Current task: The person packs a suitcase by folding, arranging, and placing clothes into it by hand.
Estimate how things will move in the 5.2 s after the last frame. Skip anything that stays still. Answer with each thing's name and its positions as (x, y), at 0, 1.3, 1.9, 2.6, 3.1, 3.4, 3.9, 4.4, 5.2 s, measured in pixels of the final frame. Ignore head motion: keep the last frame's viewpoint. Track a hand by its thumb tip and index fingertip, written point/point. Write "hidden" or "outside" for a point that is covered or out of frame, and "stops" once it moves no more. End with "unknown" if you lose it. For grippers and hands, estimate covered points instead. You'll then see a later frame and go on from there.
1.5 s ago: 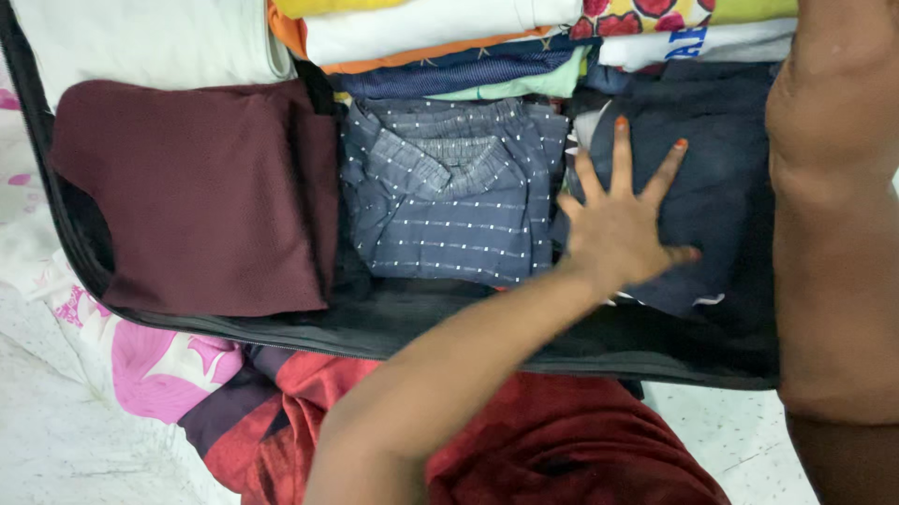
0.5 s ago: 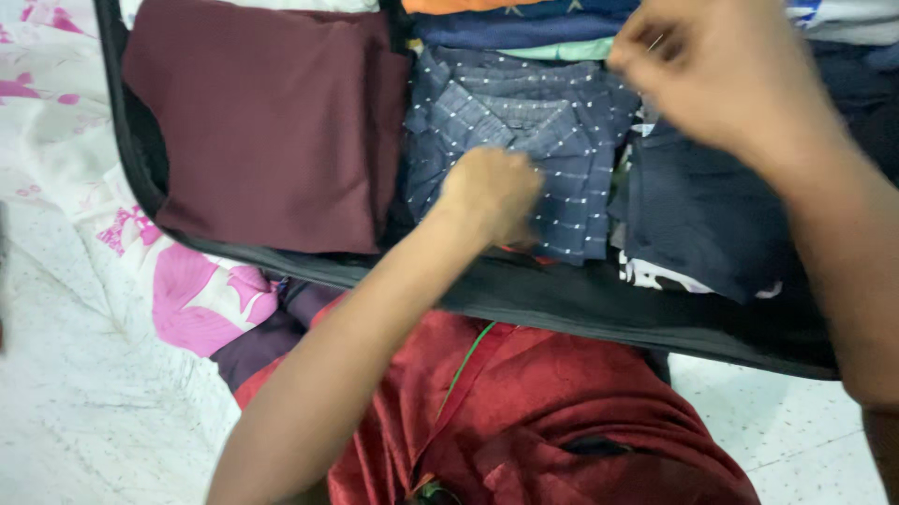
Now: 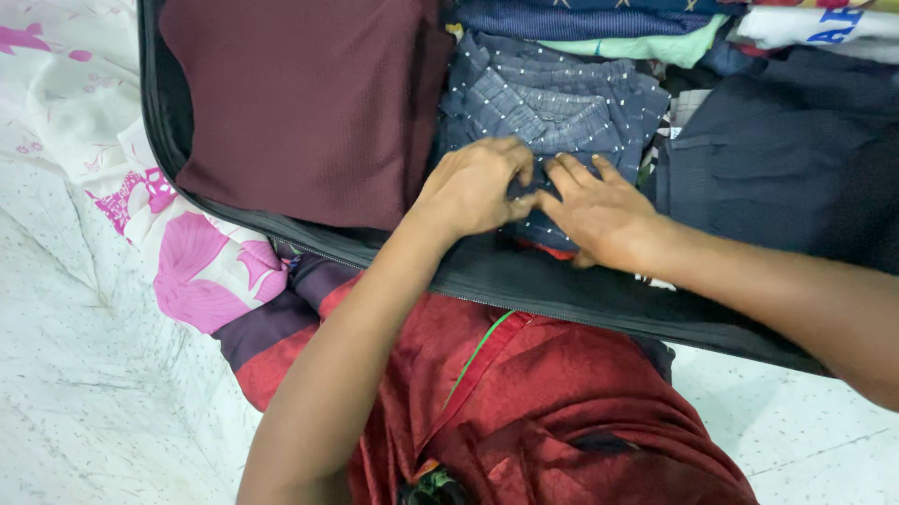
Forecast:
blue shorts with white dotted stripes: (551, 137) outside (273, 83) (277, 65) stops
crimson folded garment: hidden (563, 146) (563, 146) (563, 146) (567, 148) (564, 152) (560, 44) outside outside
left hand: (521, 210)/(517, 177) outside (270, 31)/outside (493, 42)/outside (540, 91)/(555, 42) (533, 111)/(560, 50) outside outside (760, 9)/outside
right hand: (579, 253)/(539, 193) outside (252, 67)/(228, 14) (647, 66)/(656, 57) (631, 111)/(670, 41) (621, 130)/(619, 88) (618, 67)/(601, 17) outside outside

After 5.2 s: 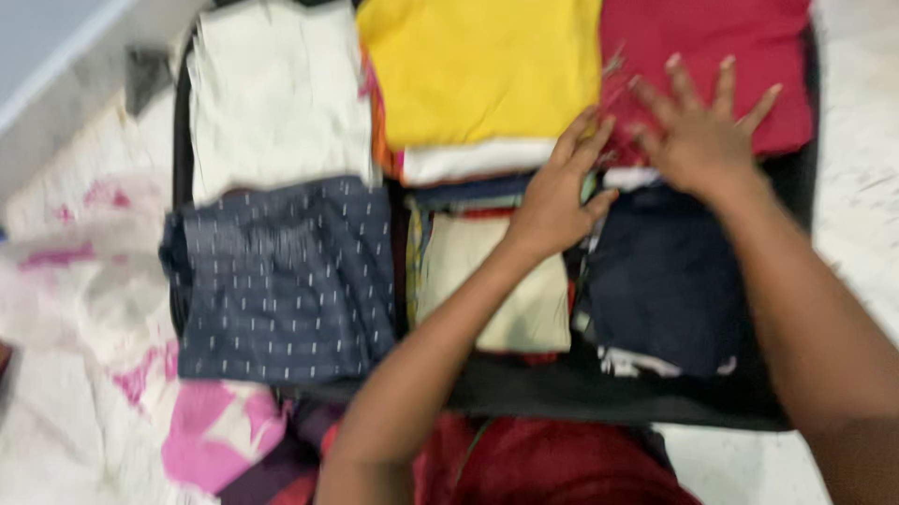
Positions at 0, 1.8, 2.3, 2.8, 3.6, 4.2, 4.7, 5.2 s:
crimson folded garment: (705, 73) (637, 154) stops
cream folded garment: (508, 292) (811, 32) (688, 89) (682, 83) (671, 71) stops
orange-red blouse with gold border: (511, 274) (511, 274) (511, 274) (511, 274) (541, 223) (498, 251) (471, 37) (445, 144)
left hand: (615, 194)/(596, 111) (680, 25)/outside (626, 124)/(662, 95) (480, 207)/(503, 182) (463, 247)/(438, 192) (434, 213)/(445, 199) (419, 210)/(438, 201) (499, 232)/(494, 215)
right hand: (641, 117)/(650, 66) (892, 68)/(875, 42) (724, 73)/(740, 52) (609, 156)/(603, 140) (586, 192)/(567, 196) (559, 200)/(531, 180) outside (557, 174)/(551, 172)

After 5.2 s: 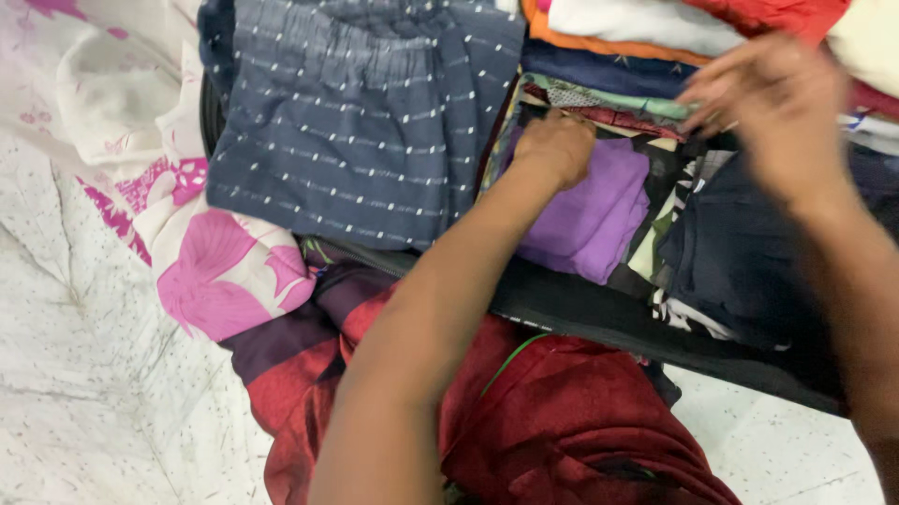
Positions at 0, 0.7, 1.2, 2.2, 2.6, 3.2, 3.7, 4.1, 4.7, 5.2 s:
orange-red blouse with gold border: (773, 14) (773, 14) (773, 14) (773, 14) (773, 14) (773, 14) (773, 14) (773, 14) (773, 14) outside
purple folded garment: (590, 208) (568, 206) (657, 163) (581, 116) (563, 195) (563, 204) (560, 190) (573, 199) stops
left hand: (572, 156)/(571, 136) (534, 177)/(548, 96) (585, 156)/(583, 87) (488, 156)/(440, 21) (533, 191)/(527, 120) (512, 167)/(505, 157) (544, 152)/(570, 103) (539, 179)/(534, 126) (576, 179)/(580, 95) (741, 14)/outside
right hand: (707, 102)/(697, 98) (590, 196)/(600, 167) (742, 158)/(684, 90) (607, 196)/(570, 128) (571, 272)/(544, 212) (560, 264)/(558, 198) (555, 246)/(568, 178) (588, 256)/(551, 207) (632, 120)/(658, 110) outside

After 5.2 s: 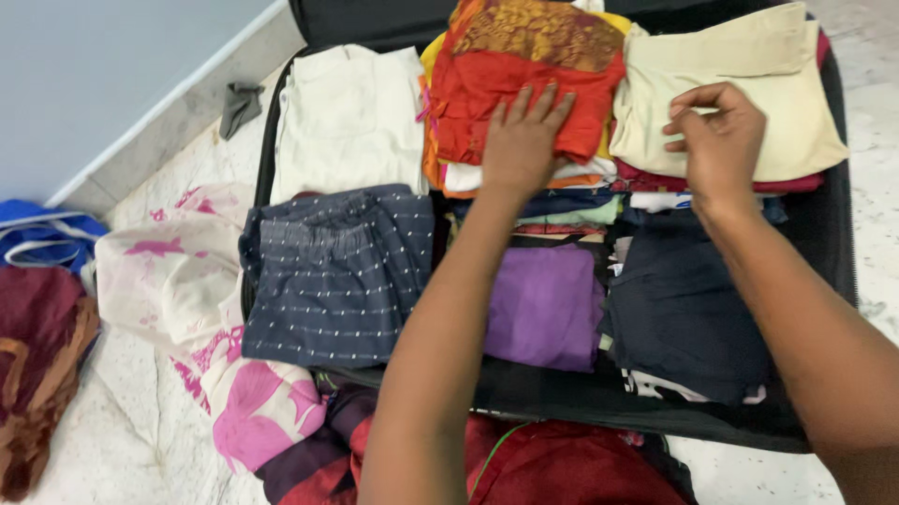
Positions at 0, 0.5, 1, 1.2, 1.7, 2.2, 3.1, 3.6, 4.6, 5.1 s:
orange-red blouse with gold border: (527, 81) (596, 162) (505, 210) (521, 244) (516, 289) (509, 285) (533, 297) (517, 287) stops
left hand: (571, 167)/(569, 92) (532, 200)/(538, 196) (506, 300)/(471, 213) (472, 300)/(505, 235) (465, 328)/(475, 288) (460, 233)/(398, 196) (478, 283)/(478, 283) (508, 275)/(507, 250) (649, 326)/(597, 296) (645, 324)/(600, 275)
right hand: (676, 111)/(679, 104) (661, 161)/(594, 136) (567, 210)/(496, 195) (532, 192)/(514, 189) (552, 297)/(559, 239) (502, 290)/(486, 262) (572, 284)/(580, 251) (546, 335)/(529, 302) (600, 239)/(602, 200) (596, 252)/(594, 203)

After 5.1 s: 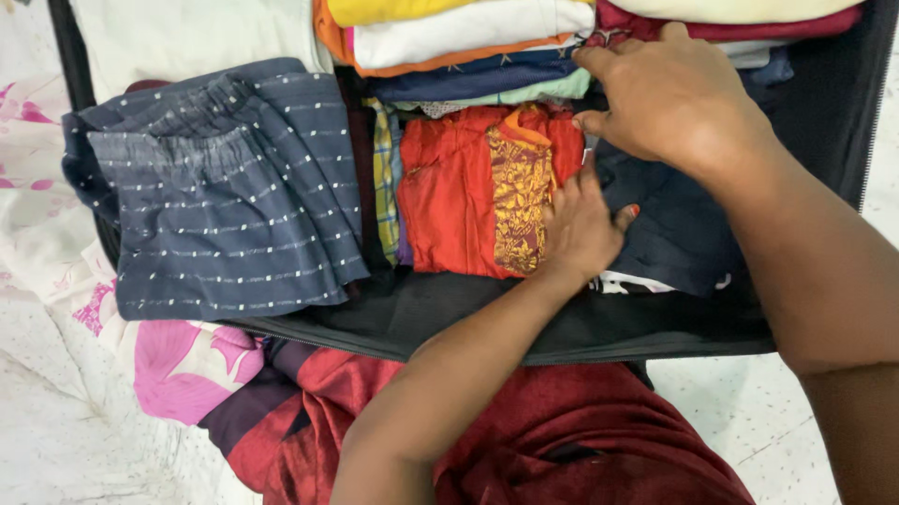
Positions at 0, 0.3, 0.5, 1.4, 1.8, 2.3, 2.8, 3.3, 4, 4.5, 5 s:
dark navy folded garment: (671, 217) (689, 236) (678, 215) (671, 205) (476, 211) (484, 189) (485, 200) (540, 231) stops
grey folded cloth: hidden (639, 195) (639, 195) (639, 195) (639, 195) (639, 195) (639, 195) (639, 195) (685, 206) (515, 138) (467, 195)
left hand: (635, 208)/(583, 152) (662, 244)/(698, 204) (669, 258)/(725, 237) (666, 237)/(705, 166) (455, 143)/(447, 45) (504, 241)/(506, 232) (460, 259)/(453, 239) (615, 246)/(660, 211) (644, 243)/(666, 222) (489, 72)/(490, 48) (423, 244)/(420, 236)
right hand: (585, 128)/(584, 51) (584, 140)/(579, 68) (583, 143)/(578, 74) (583, 82)/(609, 54) (546, 189)/(544, 146) (571, 232)/(560, 214) (539, 256)/(539, 249) (605, 132)/(618, 103) (601, 141)/(587, 92) (600, 99)/(573, 75) (571, 262)/(508, 248)

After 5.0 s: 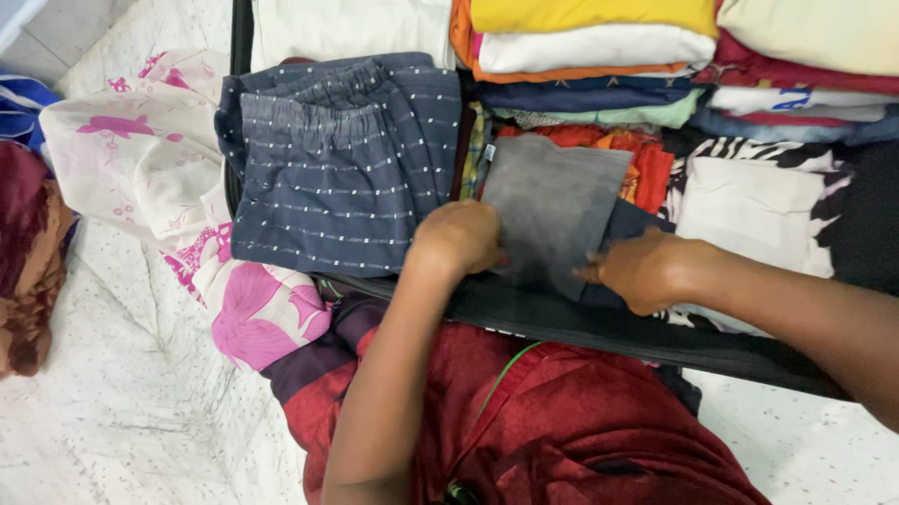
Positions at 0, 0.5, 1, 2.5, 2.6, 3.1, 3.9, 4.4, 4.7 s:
grey folded cloth: (551, 213) (501, 210) stops
small white folded cloth: (751, 224) (751, 224) (776, 253) (551, 204) (557, 214) stops
zebra-print garment: (773, 154) (773, 154) (773, 154) (773, 154) (773, 154) (773, 154) (755, 262) (761, 278) (767, 266)
left hand: (500, 251)/(497, 244) (544, 262)/(575, 178) (724, 247)/(688, 211) (583, 242)/(635, 208) (578, 244)/(635, 211) (704, 241)/(698, 168) (712, 243)/(675, 200) (719, 269)/(723, 238) (749, 267)/(734, 190)
right hand: (641, 294)/(576, 272) (685, 191)/(686, 153) (682, 190)/(672, 140) (704, 181)/(708, 180) (737, 164)/(743, 157) (696, 169)/(706, 124) (691, 171)/(702, 122) (687, 176)/(696, 130) (696, 159)/(707, 119)

